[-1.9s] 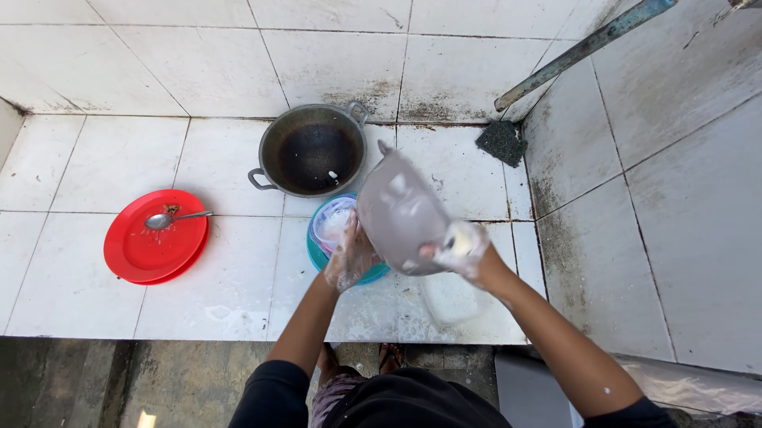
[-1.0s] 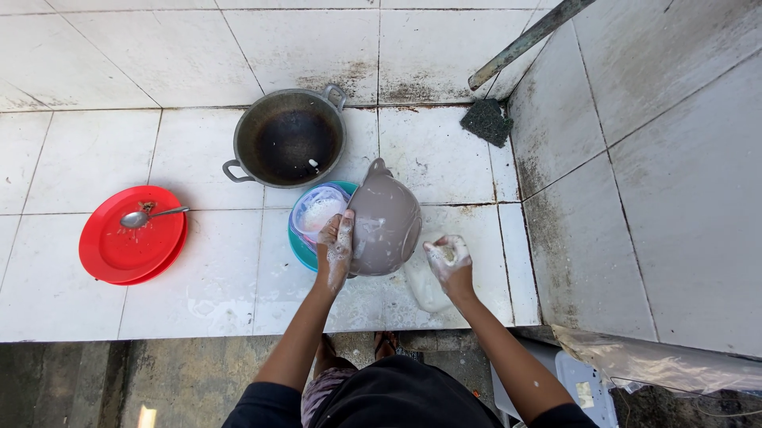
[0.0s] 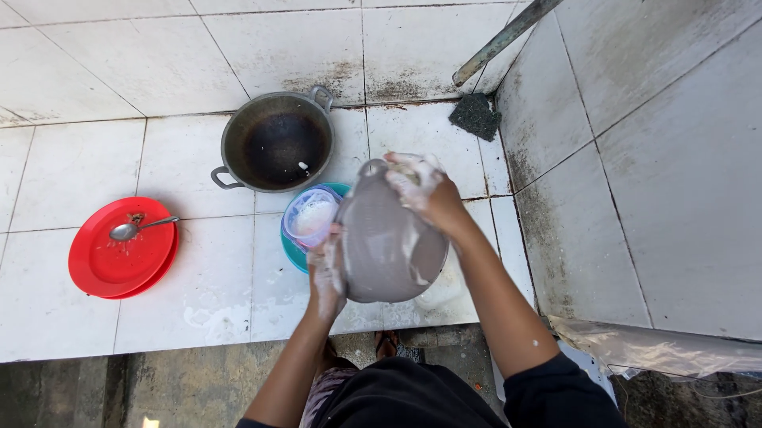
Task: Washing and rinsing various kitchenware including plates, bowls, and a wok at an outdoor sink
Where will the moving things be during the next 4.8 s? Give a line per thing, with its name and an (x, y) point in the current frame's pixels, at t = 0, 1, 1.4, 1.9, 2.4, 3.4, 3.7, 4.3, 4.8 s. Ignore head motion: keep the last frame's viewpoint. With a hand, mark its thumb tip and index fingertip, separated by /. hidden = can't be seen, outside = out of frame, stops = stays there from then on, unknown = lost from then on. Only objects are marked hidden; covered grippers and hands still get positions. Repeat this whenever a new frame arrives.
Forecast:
grey plastic bowl: (391, 238) (392, 231) (381, 215) (396, 227) (381, 219) (431, 178) stops
soapy yellow-green sponge: (407, 176) (439, 184) (426, 243) (372, 278) (374, 276) (425, 270) (414, 290) (344, 340) (248, 287)
white plastic soap tub: (443, 289) (443, 289) (443, 289) (443, 289) (443, 289) (443, 289) (443, 289) (332, 312) (228, 282)
metal spoon: (141, 227) (141, 227) (141, 227) (141, 227) (141, 227) (141, 227) (141, 227) (148, 223) (86, 227)
left hand: (327, 227)/(339, 234) (315, 234)/(329, 226) (325, 231)/(347, 226) (340, 237)/(347, 240) (330, 242)/(337, 239) (222, 294)/(224, 286) (121, 279)/(95, 284) (155, 248)/(164, 222) (114, 228)/(130, 233)
right hand: (386, 179)/(389, 156) (419, 169)/(416, 166) (411, 236)/(423, 238) (370, 317)/(351, 266) (371, 286)/(369, 272) (412, 287)/(423, 255) (401, 302)/(412, 278) (341, 358)/(327, 329) (221, 307)/(242, 280)

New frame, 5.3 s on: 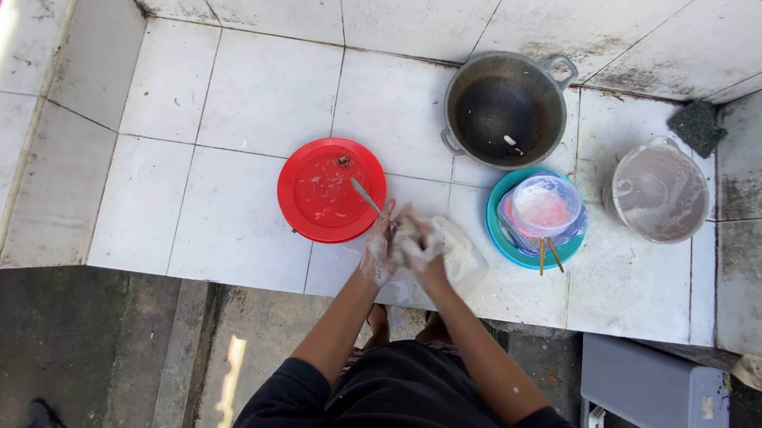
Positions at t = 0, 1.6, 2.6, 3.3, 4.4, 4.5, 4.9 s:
soapy yellow-green sponge: (410, 232) (436, 229) (440, 258) stops
red plastic plate: (331, 189) (331, 189) (339, 195) (474, 283) outside outside outside
metal spoon: (374, 206) (261, 208) (254, 223) stops
left hand: (384, 215)/(391, 203) (271, 213)/(275, 232) (310, 220)/(293, 210) (429, 286)/(424, 256) outside outside outside/(660, 381)
right hand: (407, 237)/(408, 213) (427, 205)/(443, 215) (387, 206)/(402, 191) (486, 267)/(495, 251) outside outside outside

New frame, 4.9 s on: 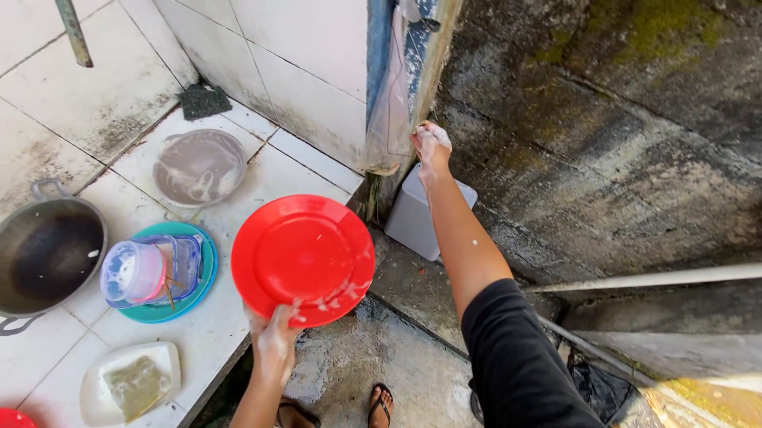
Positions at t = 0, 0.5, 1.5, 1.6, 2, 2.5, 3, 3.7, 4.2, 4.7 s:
soapy yellow-green sponge: (137, 385) (137, 385) (163, 375) (175, 366) (80, 389) outside outside outside outside outside
red plastic plate: (302, 260) (258, 285) outside outside outside outside outside outside outside outside
left hand: (298, 306)/(263, 282) (252, 330)/(217, 309) outside outside outside outside outside outside outside outside
right hand: (419, 129)/(424, 125) (391, 140)/(390, 135) (171, 390)/(167, 377) (187, 386)/(191, 370) (65, 391)/(48, 377) outside outside outside outside outside

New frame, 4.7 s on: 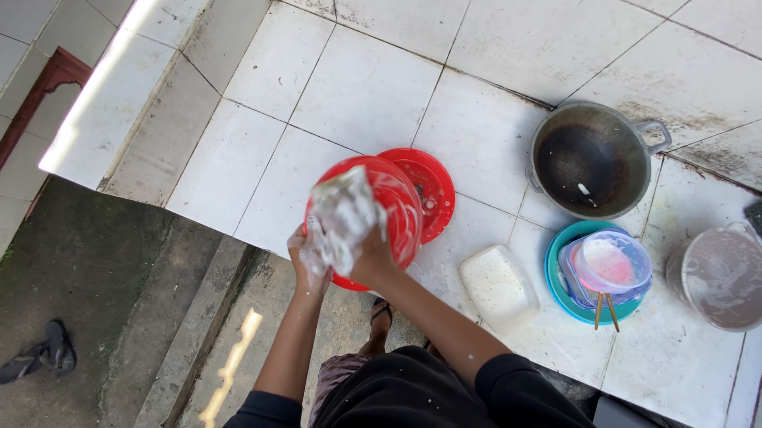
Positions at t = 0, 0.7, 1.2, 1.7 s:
soapy yellow-green sponge: (343, 212) (497, 281) (503, 293) (471, 218)
red plastic plate: (367, 221) (310, 193) (310, 199) (310, 199)
metal spoon: (405, 210) (405, 210) (422, 194) hidden
left hand: (311, 213)/(324, 226) (344, 233)/(343, 211) (401, 201)/(400, 211) (454, 268)/(459, 268)
right hand: (324, 237)/(326, 199) (482, 294)/(493, 273) (492, 295)/(505, 294) (456, 224)/(475, 213)

